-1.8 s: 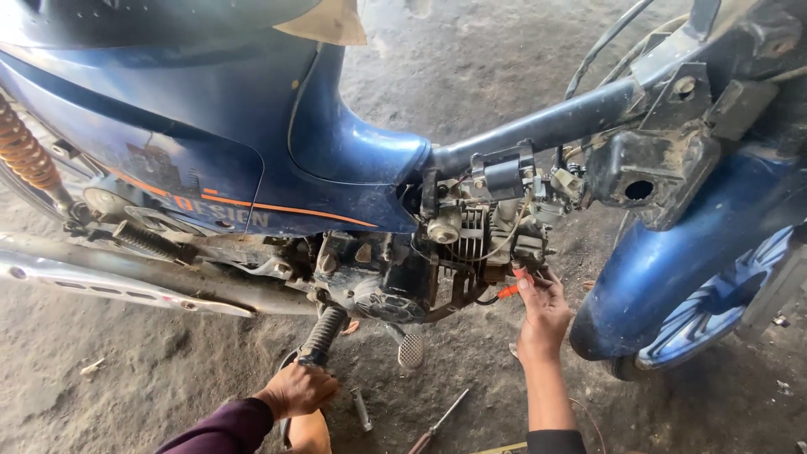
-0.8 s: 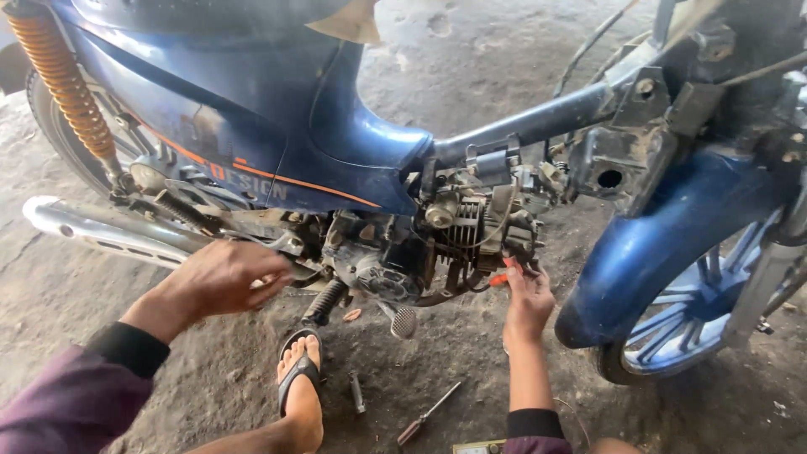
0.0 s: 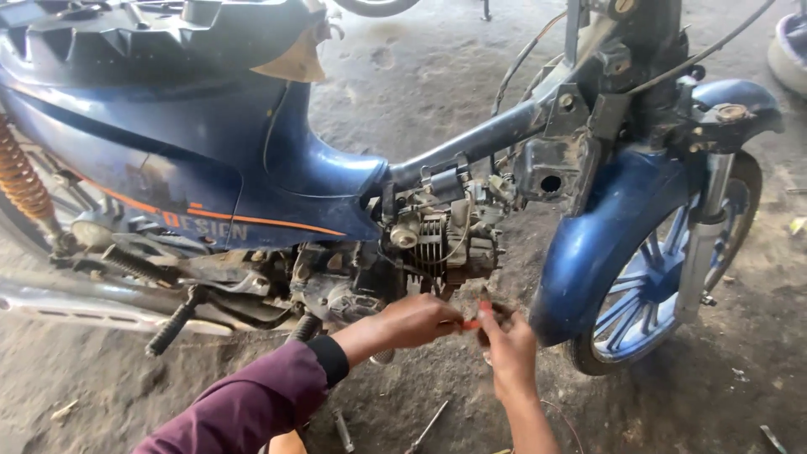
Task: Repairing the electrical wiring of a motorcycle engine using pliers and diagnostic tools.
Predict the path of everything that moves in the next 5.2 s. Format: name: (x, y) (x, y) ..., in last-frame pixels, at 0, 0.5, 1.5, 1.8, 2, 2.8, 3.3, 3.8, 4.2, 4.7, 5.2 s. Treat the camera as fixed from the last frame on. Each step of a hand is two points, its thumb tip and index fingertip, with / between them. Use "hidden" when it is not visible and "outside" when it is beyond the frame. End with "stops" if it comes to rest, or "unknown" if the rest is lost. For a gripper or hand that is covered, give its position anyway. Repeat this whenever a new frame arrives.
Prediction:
orange spark plug cap: (477, 319) (473, 322) (472, 355) (481, 370) (474, 372) (465, 358) (470, 366) (475, 370) (482, 356) (486, 353) (490, 371)
spark plug with white insulator: (484, 295) (484, 301) (480, 370) (478, 392) (467, 391) hidden hidden (472, 394) (479, 395) (489, 396) (499, 397)
left hand: (458, 331)/(459, 331) (460, 328)/(446, 340) (457, 357)/(465, 355) (458, 353)/(455, 356) (459, 355)/(438, 358) (447, 345)/(457, 346) (454, 353)/(438, 356) (458, 352)/(445, 353) (456, 349)/(447, 350) (461, 353)/(452, 357) (460, 364)/(461, 360)
right hand: (481, 312)/(484, 311) (477, 319)/(481, 301) (480, 362)/(478, 347) (472, 359)/(466, 378) (467, 368)/(462, 376) (460, 374)/(469, 365) (462, 370)/(470, 362) (469, 370)/(471, 369) (474, 348)/(485, 347) (493, 347)/(492, 342) (520, 339)/(501, 329)

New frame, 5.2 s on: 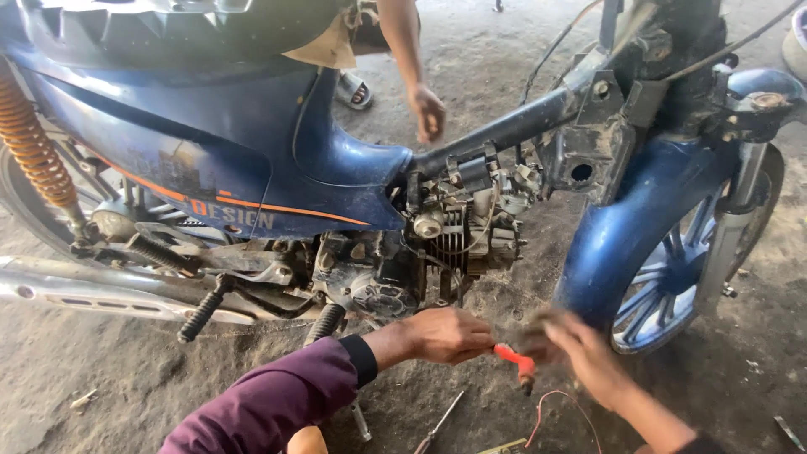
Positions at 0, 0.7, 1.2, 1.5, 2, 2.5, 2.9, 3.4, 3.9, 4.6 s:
orange spark plug cap: (517, 359) (512, 362) (515, 369) (518, 374) (506, 349) (523, 363) (520, 343) (504, 332) (490, 323) (513, 301)
spark plug with white insulator: (527, 385) (517, 384) hidden hidden hidden (520, 392) (528, 373) hidden hidden (473, 405)
left hand: (487, 352)/(487, 349) (487, 355)/(488, 358) (492, 355)/(472, 354) (483, 346)/(475, 352) (489, 351)/(474, 352) (493, 348)/(498, 340) (498, 337)/(494, 331) (509, 352)/(508, 335) (496, 335)/(500, 361) (468, 411)/(458, 412)
right hand: (547, 328)/(527, 318) (509, 359)/(520, 379) (497, 371)/(504, 345) (501, 364)/(514, 373) (503, 354)/(515, 359) (504, 343)/(498, 367) (519, 331)/(519, 352) (506, 322)/(497, 345) (496, 320)/(480, 326) (511, 301)/(527, 316)

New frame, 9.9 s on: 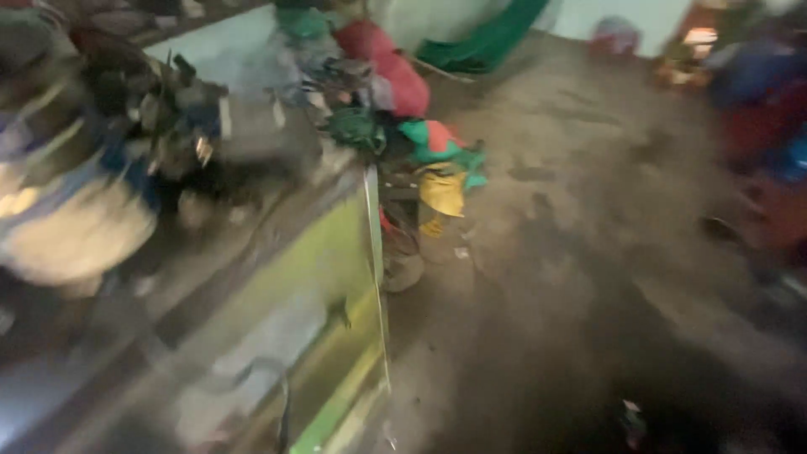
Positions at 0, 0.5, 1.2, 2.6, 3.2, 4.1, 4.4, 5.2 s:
blue tin of spark plugs: hidden hidden (340, 292) (499, 358) outside hidden hidden hidden
red spark plug boxes: hidden hidden (334, 294) (497, 361) outside hidden hidden hidden

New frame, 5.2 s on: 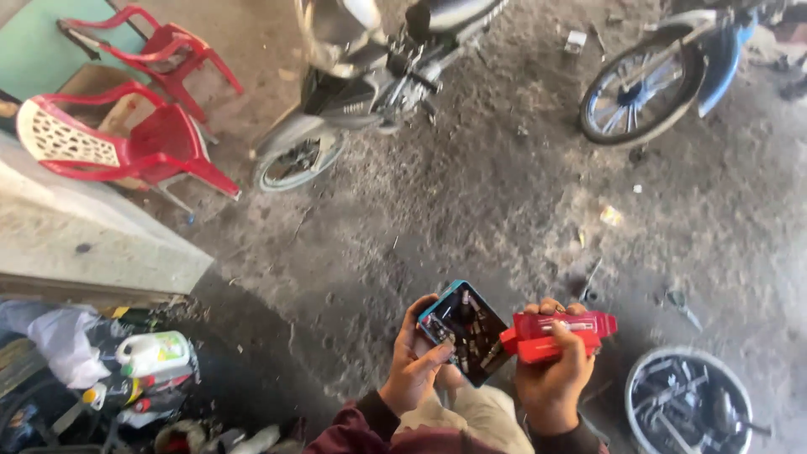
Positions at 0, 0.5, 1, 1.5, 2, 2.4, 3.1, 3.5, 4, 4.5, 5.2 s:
blue tin of spark plugs: (465, 332) (544, 87) outside outside outside outside outside outside outside outside outside
red spark plug boxes: (557, 335) (609, 127) outside outside outside outside outside outside outside outside outside
left hand: (447, 347)/(436, 300) (507, 150)/(493, 119) (558, 2)/outside outside outside outside outside outside outside outside outside
right hand: (556, 330)/(571, 313) (595, 146)/(591, 152) (589, 30)/(585, 40) outside outside outside outside outside outside outside outside

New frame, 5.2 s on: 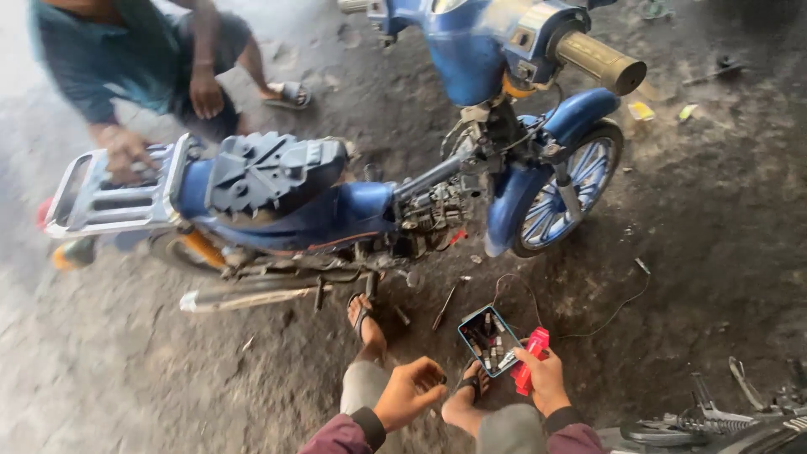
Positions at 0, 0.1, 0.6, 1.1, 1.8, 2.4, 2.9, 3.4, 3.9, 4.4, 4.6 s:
orange spark plug cap: (459, 236) (459, 236) (459, 236) (459, 236) (459, 236) (455, 249) (452, 251) (450, 253) stops
blue tin of spark plugs: (490, 340) (478, 319) (440, 283) (432, 279) stops
red spark plug boxes: (531, 359) (511, 334) (461, 287) (446, 269) (432, 285) stops
dark spark plug: (443, 380) hidden hidden hidden hidden (446, 252) (444, 250) stops
left hand: (444, 389)/(439, 382) (440, 371)/(440, 365) (426, 339)/(425, 337) (435, 353)/(422, 353) (440, 333)/(439, 332) (444, 250)/(443, 242) (441, 251)/(441, 245) (441, 254)/(443, 252) (440, 253)/(440, 249) stops
right hand: (515, 349)/(520, 344) (500, 329)/(506, 325) (455, 288)/(463, 291) (447, 273)/(452, 270) (459, 251)/(461, 247) (460, 251)/(458, 243) (457, 252)/(455, 245) (454, 254)/(453, 247) (451, 256)/(450, 250) stops

